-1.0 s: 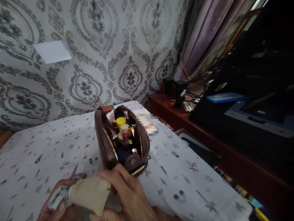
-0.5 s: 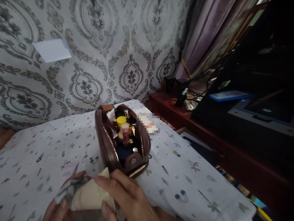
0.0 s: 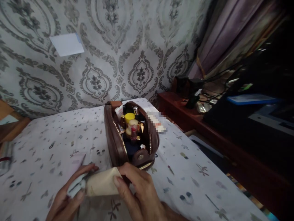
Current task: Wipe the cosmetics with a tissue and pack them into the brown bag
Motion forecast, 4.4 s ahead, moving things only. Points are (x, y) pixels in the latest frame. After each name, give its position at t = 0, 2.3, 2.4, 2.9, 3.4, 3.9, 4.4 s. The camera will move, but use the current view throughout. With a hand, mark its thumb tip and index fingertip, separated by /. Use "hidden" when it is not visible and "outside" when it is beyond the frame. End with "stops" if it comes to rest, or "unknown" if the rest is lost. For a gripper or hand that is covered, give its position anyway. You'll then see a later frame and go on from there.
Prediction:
cream cosmetic tube: (102, 184) (103, 172) (101, 171) (106, 178) (98, 198) (111, 168) (110, 185)
crumpled white tissue: (77, 186) (90, 187) (92, 189) (103, 192) (88, 177) (96, 199) (83, 213)
left hand: (86, 181)/(90, 166) (92, 173)/(94, 169) (86, 169)/(93, 166) (99, 191)/(98, 164) (83, 173)/(86, 150) (98, 201)/(92, 170) (94, 220)/(89, 182)
right hand: (118, 179)/(114, 186) (114, 189)/(112, 170) (112, 193)/(109, 167) (107, 203)/(107, 166) (102, 218)/(99, 176) (110, 203)/(107, 168) (114, 200)/(107, 189)

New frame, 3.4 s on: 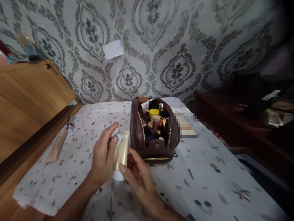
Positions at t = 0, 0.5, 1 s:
cream cosmetic tube: (121, 155) (132, 141) (130, 148)
crumpled white tissue: (117, 140) (120, 154) (112, 158)
left hand: (115, 137)/(118, 125) (121, 155)/(119, 137) (118, 163)/(117, 145)
right hand: (122, 165)/(123, 146) (129, 157)/(129, 140) (131, 155)/(128, 151)

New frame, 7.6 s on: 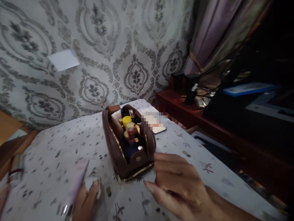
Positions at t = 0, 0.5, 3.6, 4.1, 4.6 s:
crumpled white tissue: hidden (66, 220) (47, 220) (46, 214) outside
silver bottle with red band: (16, 170) (16, 170) (82, 175) (80, 176) (79, 182)
right hand: (147, 177)/(176, 205) outside outside/(71, 192) outside/(67, 200) outside

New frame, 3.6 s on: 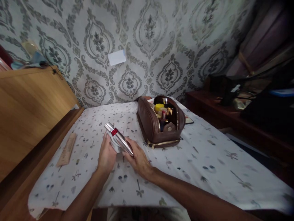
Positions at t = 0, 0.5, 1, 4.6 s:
crumpled white tissue: (115, 145) (111, 144) (115, 145) (160, 129)
silver bottle with red band: (119, 139) (118, 140) (118, 142) (183, 150)
left hand: (108, 132)/(114, 130) (103, 128)/(109, 127) (107, 128)/(114, 127) (148, 131)/(165, 116)
right hand: (125, 153)/(124, 138) (123, 150)/(120, 142) (127, 144)/(124, 153) (212, 141)/(196, 133)

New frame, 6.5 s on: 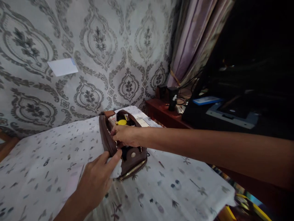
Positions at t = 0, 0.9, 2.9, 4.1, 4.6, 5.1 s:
crumpled white tissue: (116, 169) (115, 170) (88, 177) (86, 180) (78, 199) outside
silver bottle with red band: (117, 141) hidden (123, 131) hidden hidden hidden
left hand: (100, 173)/(121, 152) (100, 175)/(122, 149) (93, 170)/(94, 164) (92, 174)/(92, 164) (81, 191)/(87, 176) outside/(65, 200)
right hand: (113, 142)/(110, 134) (119, 146)/(112, 142) (146, 150)/(140, 156) unknown

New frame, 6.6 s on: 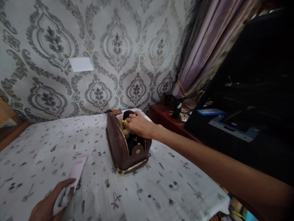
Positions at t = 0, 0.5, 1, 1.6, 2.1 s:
crumpled white tissue: hidden hidden hidden (42, 195) (55, 195)
right hand: (129, 128)/(128, 127) (130, 126)/(128, 125) (127, 127)/(127, 125) (88, 193)/(90, 201) (83, 183)/(83, 170)

